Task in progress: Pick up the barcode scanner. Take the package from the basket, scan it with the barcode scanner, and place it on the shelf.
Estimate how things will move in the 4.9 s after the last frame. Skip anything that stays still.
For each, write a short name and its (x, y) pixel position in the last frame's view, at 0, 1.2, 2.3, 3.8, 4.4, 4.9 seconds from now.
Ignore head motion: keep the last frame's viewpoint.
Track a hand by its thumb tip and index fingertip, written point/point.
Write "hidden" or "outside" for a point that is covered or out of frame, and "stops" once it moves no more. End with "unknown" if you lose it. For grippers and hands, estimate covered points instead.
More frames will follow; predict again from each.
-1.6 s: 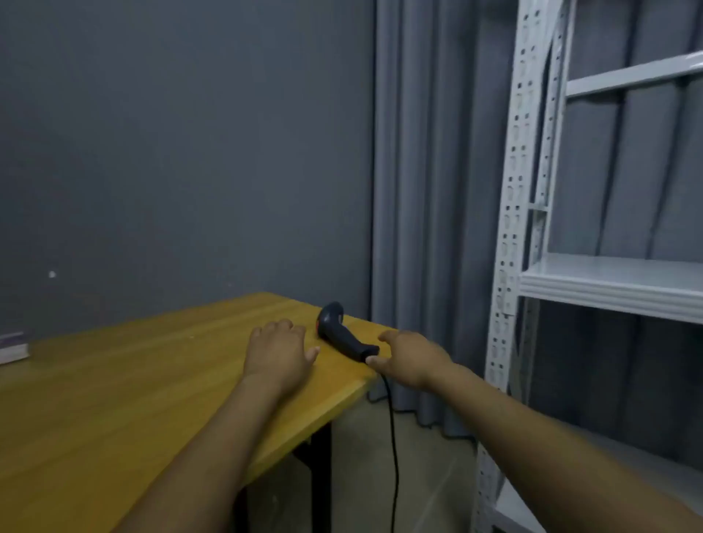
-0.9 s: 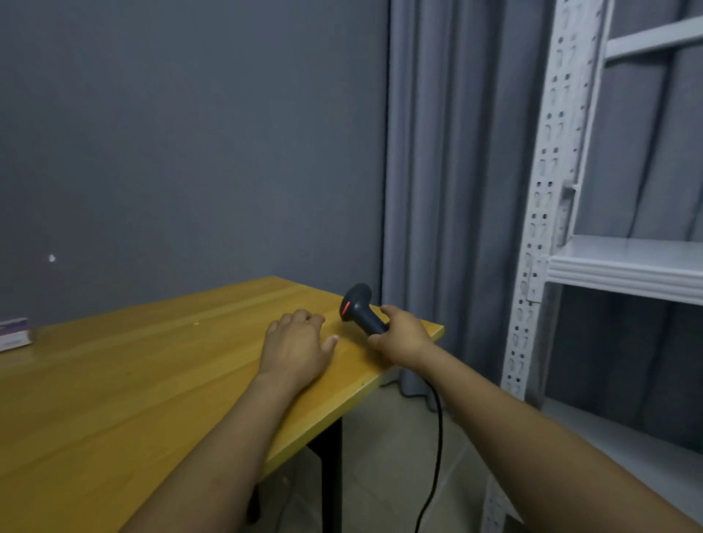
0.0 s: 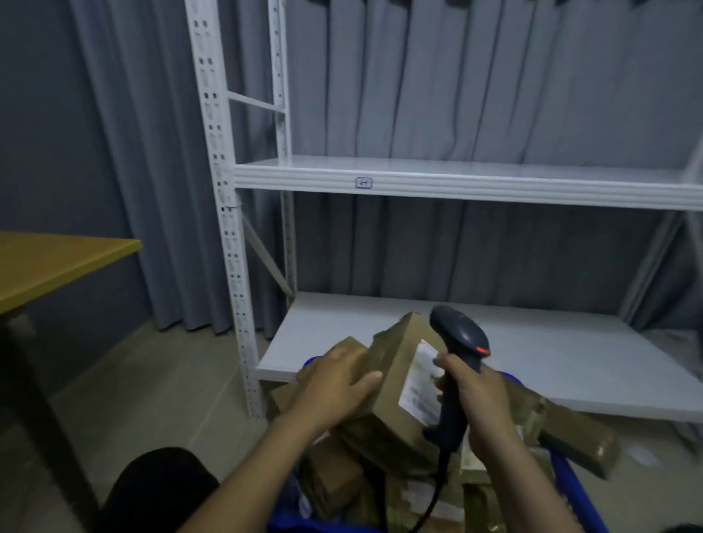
black barcode scanner: (459, 363) (439, 394) (423, 348) (385, 97) (410, 141) (436, 241)
large cardboard box with printed characters: (398, 390) (332, 326) (315, 290) (329, 134) (337, 133) (337, 137)
left hand: (380, 370)/(370, 347) (328, 381)/(293, 336) (308, 336)/(272, 308) (333, 139)/(309, 99) (358, 158)/(346, 134) (358, 248)/(348, 226)
right hand: (437, 362)/(438, 368) (420, 391)/(422, 404) (403, 343)/(403, 347) (370, 99)/(374, 99) (398, 144)/(399, 149) (415, 244)/(418, 252)

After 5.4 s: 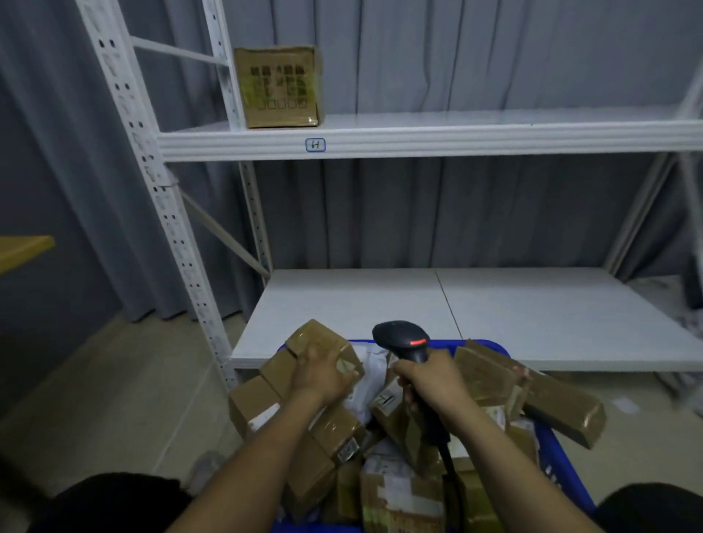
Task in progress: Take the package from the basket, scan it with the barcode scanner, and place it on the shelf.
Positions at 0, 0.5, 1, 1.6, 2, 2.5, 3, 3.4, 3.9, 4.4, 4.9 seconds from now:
black barcode scanner: (415, 368) (412, 354) (418, 354) (411, 344) (414, 338) (410, 352) (408, 351) (367, 359) (355, 358) (370, 298) (353, 138)
cardboard box marked 2-1: (325, 352) (330, 349) (331, 341) (341, 345) (361, 340) (352, 333) (346, 337) (280, 347) (271, 352) (290, 291) (291, 144)
left hand: (362, 367)/(342, 344) (329, 345)/(331, 341) (353, 347)/(333, 312) (350, 358)/(349, 310) (351, 375)/(341, 295) (327, 330)/(321, 322) (333, 372)/(306, 321) (268, 339)/(266, 310) (259, 340)/(262, 314) (266, 276)/(265, 259) (257, 113)/(251, 106)
right hand: (398, 370)/(402, 379) (395, 355)/(402, 360) (401, 353)/(403, 361) (393, 344)/(396, 349) (398, 327)/(391, 329) (391, 345)/(388, 341) (385, 347)/(384, 343) (354, 376)/(362, 370) (346, 376)/(353, 371) (349, 309)/(353, 305) (330, 134)/(327, 133)

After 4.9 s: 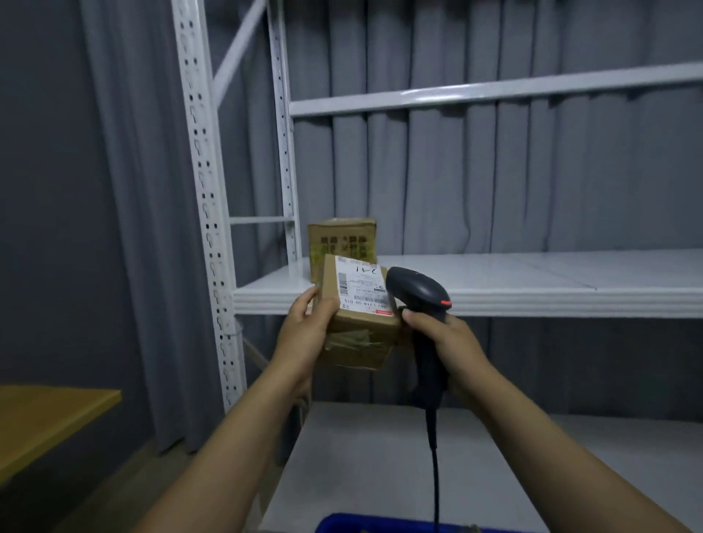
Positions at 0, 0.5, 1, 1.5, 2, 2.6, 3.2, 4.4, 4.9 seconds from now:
black barcode scanner: (426, 321) (430, 275) (437, 277) (433, 308) outside outside outside outside (474, 415)
cardboard box marked 2-1: (357, 310) (341, 270) (348, 261) (337, 263) stops
long narrow cardboard box with white label: outside outside outside outside outside outside outside (320, 521) (354, 382)
left hand: (335, 296)/(327, 284) (361, 274)/(320, 258) (363, 268)/(341, 232) (354, 291)/(340, 265) outside outside/(304, 509) outside/(302, 496) (270, 530)/(249, 497) (329, 417)/(297, 374)
right hand: (404, 316)/(400, 314) (410, 267)/(410, 270) (417, 269)/(418, 274) (411, 300)/(414, 310) outside outside outside outside (445, 409)/(455, 423)

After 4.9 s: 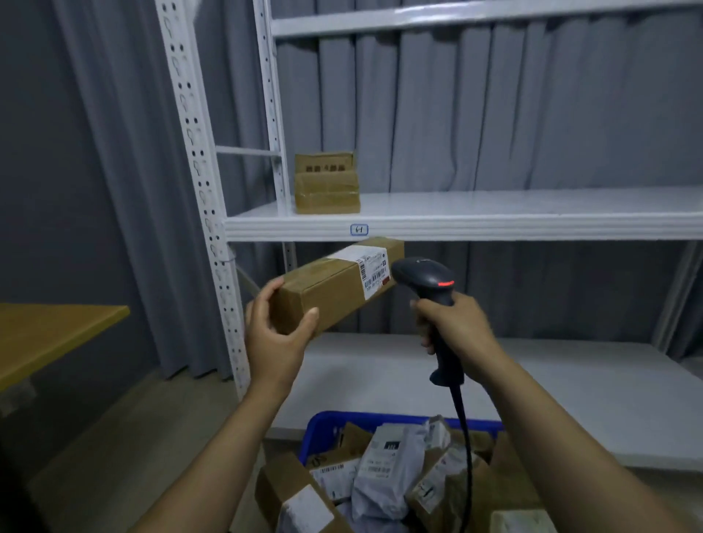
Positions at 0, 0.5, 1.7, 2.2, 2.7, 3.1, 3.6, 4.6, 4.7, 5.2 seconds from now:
black barcode scanner: (435, 308) (473, 227) (453, 207) (413, 334) (387, 516) (393, 491) (414, 428) (390, 428) (397, 410) (473, 280)
long narrow cardboard box with white label: (336, 285) (395, 196) (371, 183) (365, 190) stops
long narrow cardboard box with white label: (299, 502) (299, 502) (299, 502) (299, 502) (309, 526) (317, 481) (316, 434) (307, 405) (314, 395) (382, 249)
left hand: (314, 309)/(286, 277) (403, 211)/(368, 182) (390, 194)/(382, 178) (368, 346)/(360, 324) (303, 498)/(294, 458) (292, 476)/(270, 428) (283, 425)/(269, 418) (271, 411)/(250, 404) (280, 405)/(257, 389) (360, 277)/(312, 247)
right hand: (412, 304)/(420, 315) (453, 226)/(458, 236) (440, 205)/(442, 212) (393, 332)/(398, 342) (367, 518)/(368, 524) (371, 489)/(375, 490) (394, 423)/(393, 427) (373, 431)/(380, 441) (379, 407)/(384, 417) (449, 277)/(456, 287)

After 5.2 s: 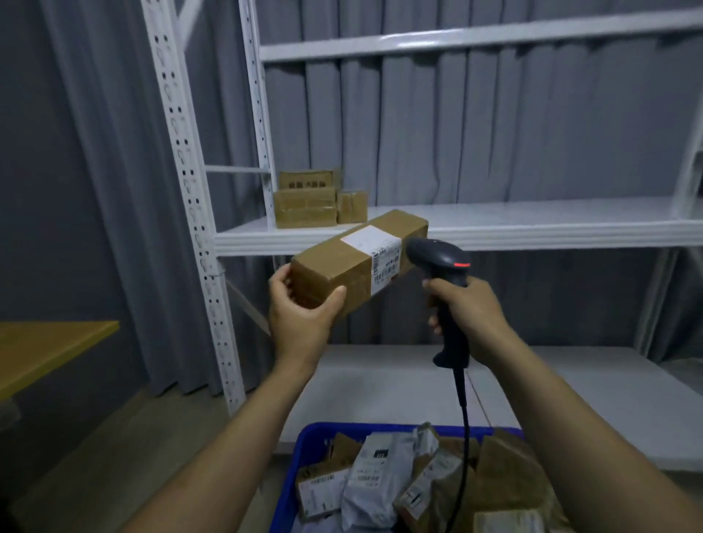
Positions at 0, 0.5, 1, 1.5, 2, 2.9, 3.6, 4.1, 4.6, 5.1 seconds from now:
black barcode scanner: (446, 289) (487, 222) (471, 214) (453, 215) (448, 233) (537, 482) (454, 461) (419, 450) (418, 446) (450, 335)
long narrow cardboard box with white label: (360, 262) (392, 208) (376, 204) (373, 203) (375, 197) stops
taped cardboard box marked 3-1: (507, 511) hidden hidden hidden hidden (489, 531) (354, 421) (325, 430) (333, 430) (381, 317)
left hand: (341, 288)/(296, 260) (405, 213)/(380, 190) (398, 203)/(379, 184) (382, 217)/(387, 188) (379, 225)/(380, 200) (479, 522)/(465, 478) (339, 462)/(329, 443) (329, 477)/(305, 459) (330, 473)/(311, 454) (344, 325)/(347, 322)
right hand: (424, 286)/(430, 296) (467, 218)/(468, 226) (456, 210)/(456, 216) (440, 215)/(442, 218) (432, 230)/(433, 239) (511, 470)/(516, 477) (434, 457)/(438, 470) (400, 444)/(403, 458) (396, 439)/(401, 453) (427, 333)/(427, 327)

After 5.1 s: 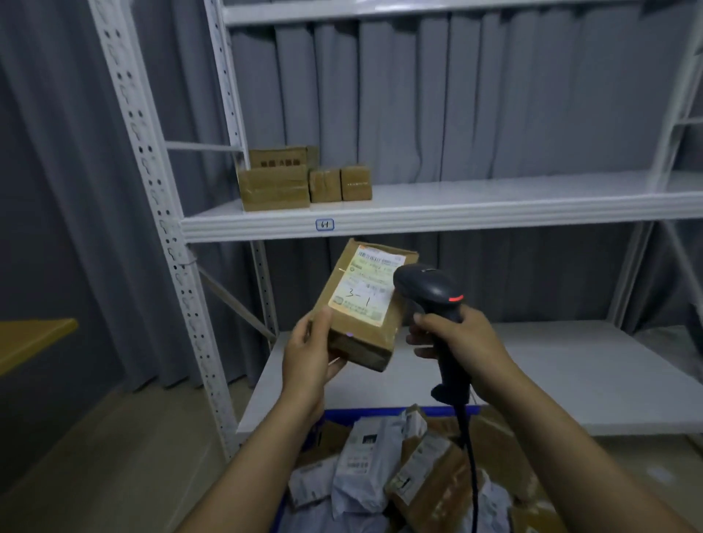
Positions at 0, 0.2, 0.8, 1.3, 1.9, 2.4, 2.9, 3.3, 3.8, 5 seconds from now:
black barcode scanner: (439, 319) (457, 262) (432, 177) (435, 183) (434, 189) (466, 362) (502, 465) (496, 465) (462, 439) (462, 326)
taped cardboard box marked 3-1: (366, 302) (381, 244) (371, 183) (369, 183) (345, 181) (342, 189) stops
small cardboard box with black-marked label: (431, 481) (431, 481) (431, 481) (431, 481) (431, 481) (431, 481) (442, 469) (442, 449) (374, 417) (418, 275)
left hand: (326, 312)/(330, 308) (360, 243)/(352, 249) (365, 185)/(337, 163) (359, 189)/(347, 167) (330, 192)/(322, 164) (380, 372)/(376, 344) (440, 493)/(419, 444) (432, 482)/(420, 450) (374, 458)/(340, 413) (386, 307)/(386, 290)
right hand: (415, 318)/(415, 311) (431, 259)/(432, 252) (407, 174)/(411, 173) (417, 179)/(418, 179) (415, 184)/(417, 189) (444, 356)/(448, 361) (481, 459)/(480, 460) (474, 457)/(470, 452) (442, 435)/(445, 445) (436, 328)/(443, 322)

